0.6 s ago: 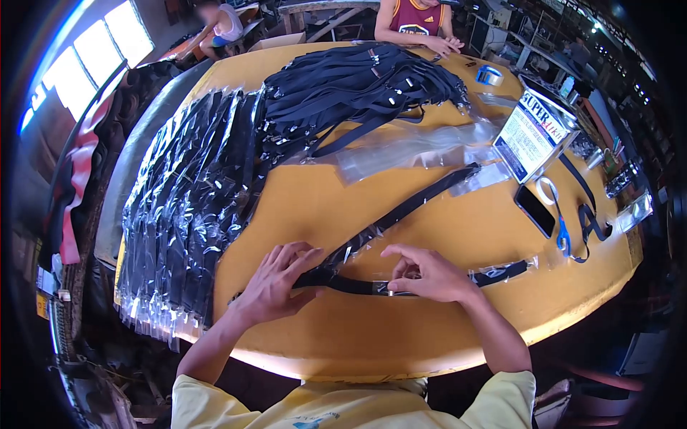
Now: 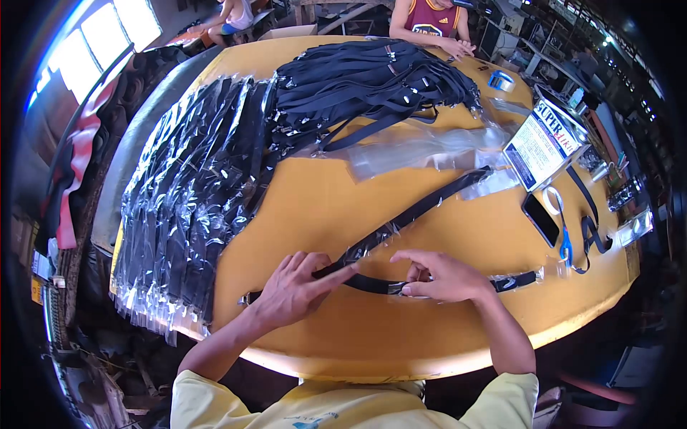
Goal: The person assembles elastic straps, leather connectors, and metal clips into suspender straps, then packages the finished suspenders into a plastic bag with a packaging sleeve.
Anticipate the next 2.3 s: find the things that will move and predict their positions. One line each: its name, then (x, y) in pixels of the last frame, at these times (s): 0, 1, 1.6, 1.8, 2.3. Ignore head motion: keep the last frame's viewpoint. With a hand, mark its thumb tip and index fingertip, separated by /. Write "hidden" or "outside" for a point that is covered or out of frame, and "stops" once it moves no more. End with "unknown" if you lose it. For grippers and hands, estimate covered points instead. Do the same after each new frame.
black suspender strap: (346, 275) (357, 277) stops
clear plastic sleeve: (485, 285) (473, 285) (464, 287) stops
left hand: (328, 289)/(351, 264) (347, 294)/(349, 264) (350, 297)/(355, 272) (343, 303)/(363, 283) (339, 306)/(362, 290)
right hand: (404, 291)/(397, 260) (380, 286)/(378, 257) (371, 281)/(374, 258) (370, 282)/(374, 257) (369, 277)/(364, 251)

